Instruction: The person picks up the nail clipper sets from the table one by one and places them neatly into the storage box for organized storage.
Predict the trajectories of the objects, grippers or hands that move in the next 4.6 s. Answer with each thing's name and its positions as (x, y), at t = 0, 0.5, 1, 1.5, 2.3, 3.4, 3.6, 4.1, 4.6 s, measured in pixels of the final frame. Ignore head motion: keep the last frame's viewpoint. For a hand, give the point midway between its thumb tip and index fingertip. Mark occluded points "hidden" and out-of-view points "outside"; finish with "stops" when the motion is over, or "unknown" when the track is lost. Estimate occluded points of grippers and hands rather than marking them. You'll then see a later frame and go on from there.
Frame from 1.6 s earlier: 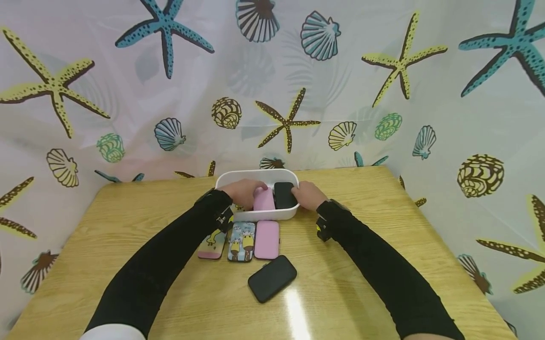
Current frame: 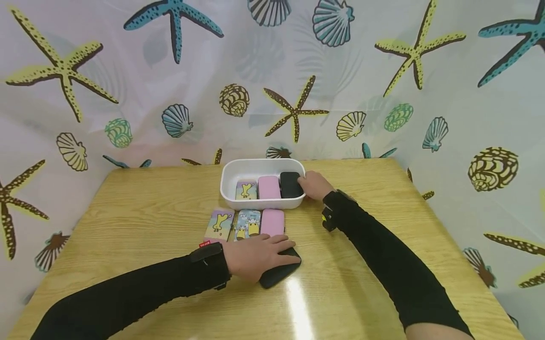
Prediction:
black nail clipper case: (279, 267) (282, 272) (283, 267) (280, 233) (249, 179) (250, 189) (250, 190) (250, 190) (246, 188)
left hand: (282, 263) (285, 268) (285, 263) (281, 230) (254, 181) (255, 189) (256, 189) (258, 187) (276, 205)

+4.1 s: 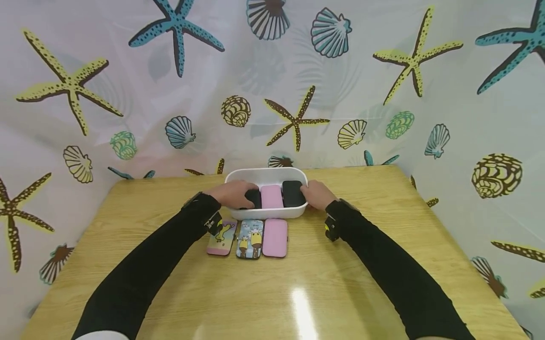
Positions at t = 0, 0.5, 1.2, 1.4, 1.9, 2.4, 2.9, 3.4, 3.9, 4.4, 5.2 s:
pink nail clipper case: (275, 238) (275, 238) (277, 239) (280, 246) (281, 250) (285, 237) (282, 195) (283, 188) (291, 191) stops
left hand: (260, 196) (278, 213) (283, 241) (285, 244) (286, 247) (293, 232) (288, 195) (288, 188) (295, 191) (301, 194) (300, 190)

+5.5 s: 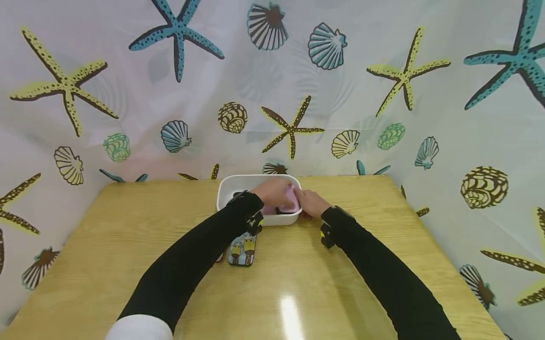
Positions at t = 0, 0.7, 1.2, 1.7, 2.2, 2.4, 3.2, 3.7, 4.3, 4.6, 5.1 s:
blue cartoon nail clipper case: (243, 247) (243, 247) (243, 247) (250, 242) (252, 246) (252, 247) (264, 220) (269, 194) (268, 197) stops
left hand: (291, 195) (287, 194) (274, 210) (256, 242) (258, 244) (258, 247) (270, 221) (274, 194) (274, 197) (277, 198) (279, 199)

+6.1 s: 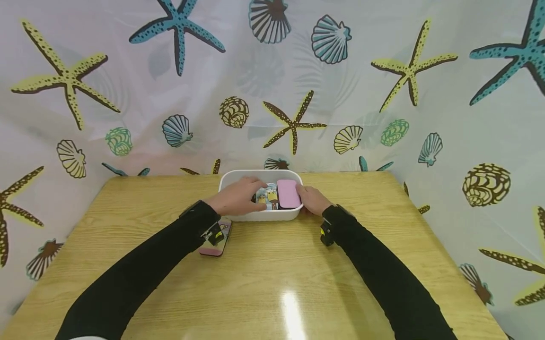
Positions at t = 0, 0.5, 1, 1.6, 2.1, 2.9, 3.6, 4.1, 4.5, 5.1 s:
pastel giraffe nail clipper case: (215, 239) (215, 239) (214, 240) (213, 241) (217, 229) (235, 195) (239, 197) stops
left hand: (269, 196) (248, 225) (229, 233) (231, 236) (242, 226) (251, 191) (253, 196) (254, 197) (247, 194) (246, 193)

